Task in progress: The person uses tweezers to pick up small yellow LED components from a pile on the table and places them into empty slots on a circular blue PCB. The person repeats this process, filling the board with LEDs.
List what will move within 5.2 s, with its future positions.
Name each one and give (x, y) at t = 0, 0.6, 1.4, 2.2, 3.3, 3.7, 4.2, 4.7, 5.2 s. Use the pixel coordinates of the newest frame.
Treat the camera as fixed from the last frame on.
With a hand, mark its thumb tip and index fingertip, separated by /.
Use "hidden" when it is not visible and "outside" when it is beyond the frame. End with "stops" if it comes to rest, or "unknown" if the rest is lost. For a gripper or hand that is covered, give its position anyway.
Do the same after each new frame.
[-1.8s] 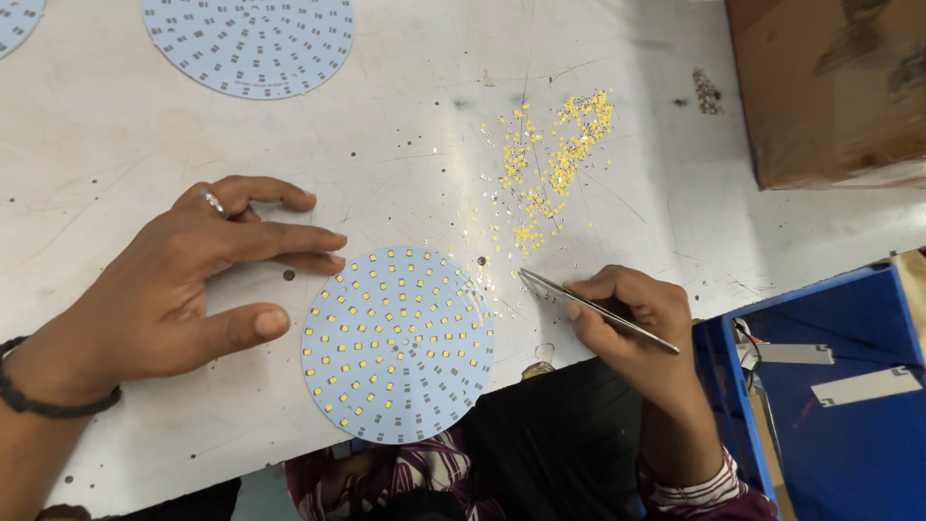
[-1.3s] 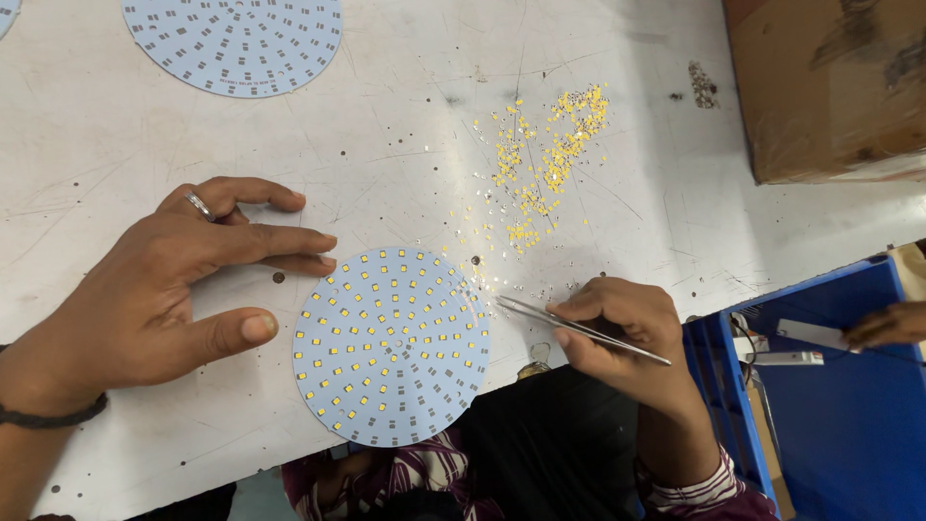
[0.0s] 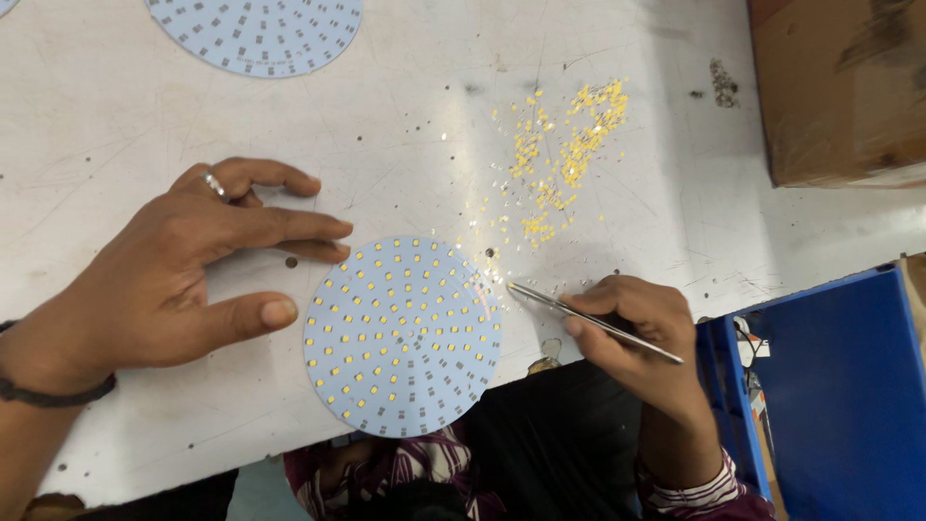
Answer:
metal tweezers: (596, 323) (582, 388) (581, 288) (580, 289) (587, 354) (586, 276) (584, 275) (596, 334) (539, 411)
right hand: (568, 324)/(572, 307) (549, 383)/(565, 372) (551, 285)/(553, 269) (549, 284)/(551, 266) (558, 350)/(567, 341) (558, 271)/(561, 257) (556, 271)/(561, 254) (556, 318)/(560, 308) (510, 389)/(526, 386)

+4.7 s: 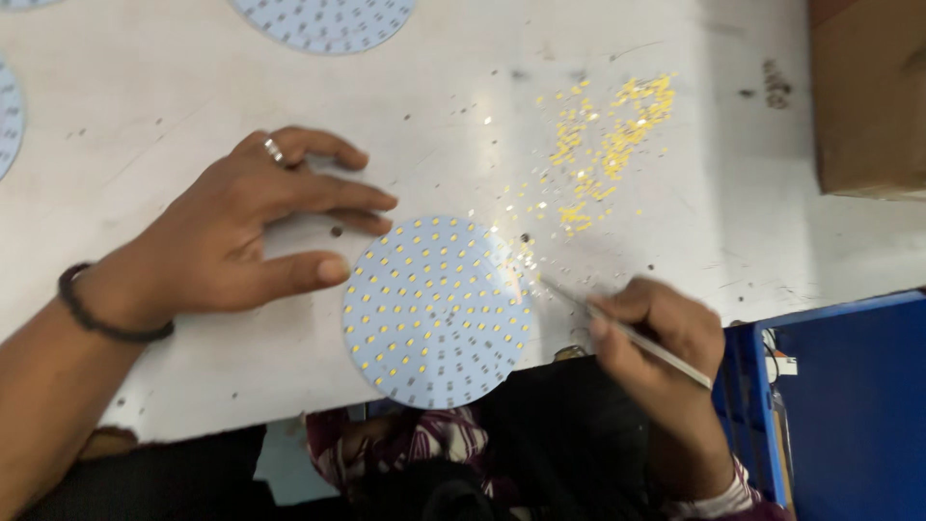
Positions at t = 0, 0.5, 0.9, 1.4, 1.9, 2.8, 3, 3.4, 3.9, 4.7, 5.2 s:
metal tweezers: (627, 333) (564, 404) (613, 360) (601, 298) (596, 301) (516, 396) (513, 396) (589, 304) (578, 307) stops
left hand: (349, 275)/(382, 207) (355, 278)/(386, 216) (344, 276)/(379, 208) (346, 275)/(378, 198) (349, 276)/(383, 198) (338, 285)/(368, 228) (338, 280)/(370, 225) (330, 271)/(368, 209) stops
right hand: (587, 315)/(591, 305) (537, 381)/(553, 378) (563, 324)/(579, 319) (576, 280)/(590, 279) (571, 287)/(584, 281) (487, 376)/(507, 368) (481, 377)/(501, 368) (563, 287)/(578, 279) (553, 290)/(567, 283) stops

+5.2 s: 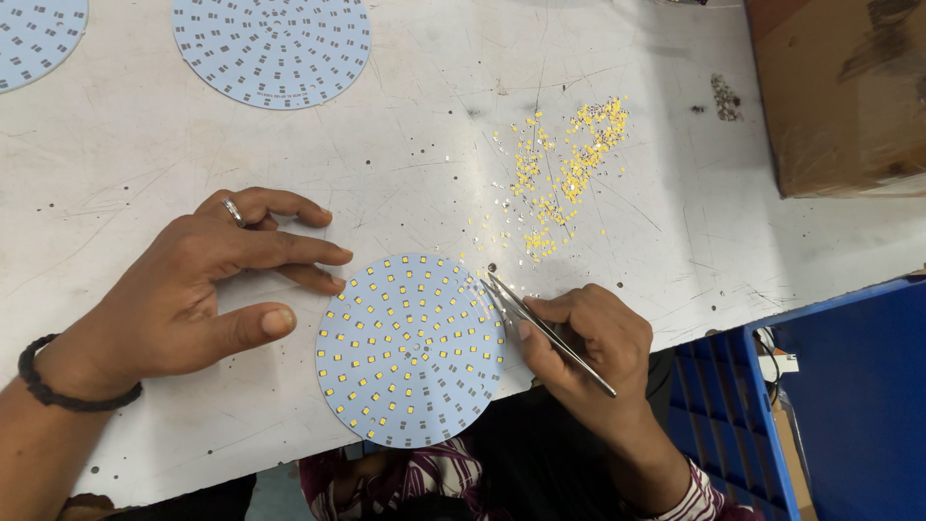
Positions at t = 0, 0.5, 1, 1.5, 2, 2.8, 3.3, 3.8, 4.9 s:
metal tweezers: (551, 334) (648, 311) (545, 404) (538, 405) (586, 320) (586, 334) (577, 396) (610, 317) (576, 315)
left hand: (301, 328)/(337, 261) (286, 314)/(329, 248) (319, 322)/(361, 241) (314, 322)/(354, 247) (310, 322)/(350, 240) (311, 322)/(351, 246) (319, 322)/(356, 251) (309, 316)/(348, 239) (309, 315)/(348, 243)
right hand: (520, 319)/(536, 308) (678, 318)/(664, 335) (519, 392)/(528, 379) (509, 393)/(523, 380) (553, 309)/(564, 295) (553, 329)/(564, 316) (543, 392)/(557, 380) (576, 310)/(581, 297) (546, 314)/(557, 296)

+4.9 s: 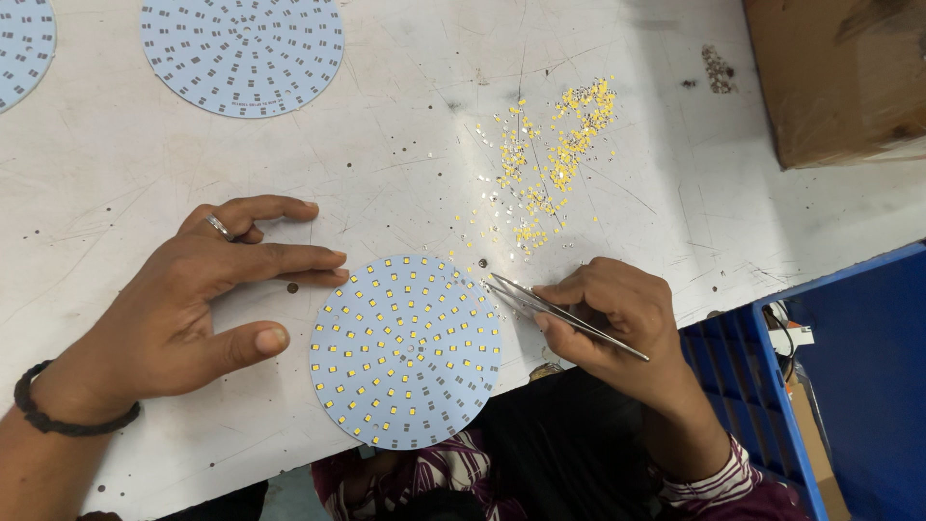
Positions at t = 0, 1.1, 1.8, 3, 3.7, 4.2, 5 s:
metal tweezers: (569, 317) (584, 394) (576, 369) (557, 397) (683, 268) (673, 275) (534, 386)
right hand: (539, 317)/(549, 299) (550, 392)/(561, 377) (545, 378)/(549, 356) (522, 393)/(530, 376) (660, 263)/(657, 250) (648, 265)/(650, 252) (502, 385)/(507, 367)

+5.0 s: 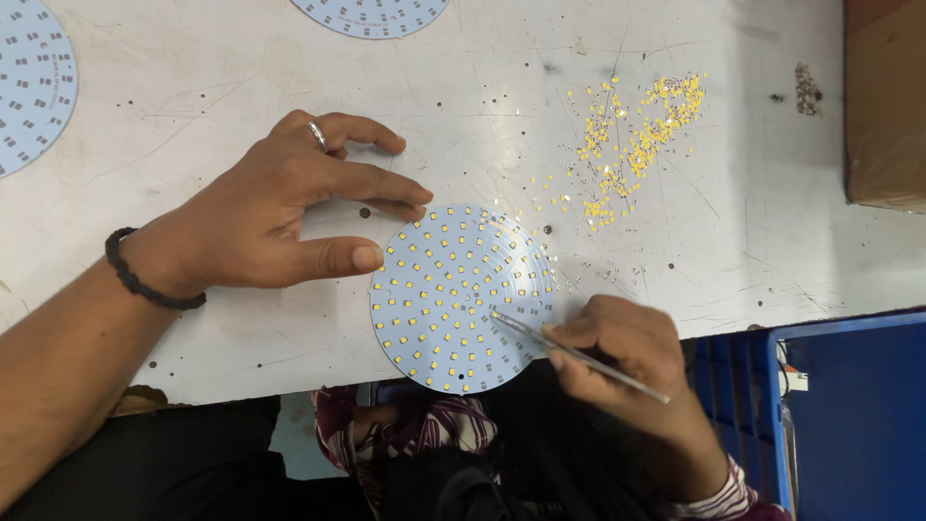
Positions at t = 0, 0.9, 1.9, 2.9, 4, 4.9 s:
metal tweezers: (582, 357) (683, 338) (722, 73) (563, 161) (826, 6) (739, 288)
pile of small yellow LEDs: (634, 143) (634, 143) (643, 69) (678, 93) (648, 61) (614, 160)
left hand: (384, 269)/(420, 203) (380, 174)/(404, 124) (67, 293)/(119, 161) outside (64, 213)/(160, 185) (157, 220)/(187, 206)
right hand: (548, 351)/(557, 335) (668, 331)/(652, 329) (706, 57)/(693, 79) (544, 164)/(553, 145) outside (729, 276)/(713, 272)

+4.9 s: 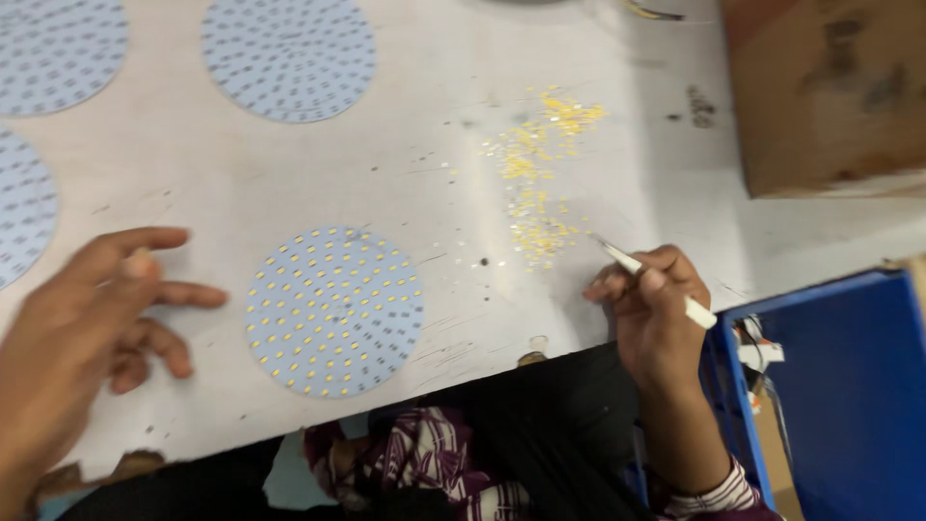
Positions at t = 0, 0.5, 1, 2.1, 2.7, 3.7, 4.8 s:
metal tweezers: (655, 282) (632, 314) (593, 334) (529, 368) (557, 364) (568, 346) (599, 307)
left hand: (138, 267)/(167, 252) (200, 219)/(212, 200) (273, 224)/(289, 186) (343, 283)/(351, 222) (342, 271)/(352, 221) (336, 263)/(348, 223) (334, 268)/(344, 226)
right hand: (646, 273)/(634, 270) (610, 302)/(611, 296) (567, 324)/(578, 315) (503, 364)/(511, 353) (519, 350)/(525, 338) (542, 342)/(554, 329) (624, 310)/(625, 334)

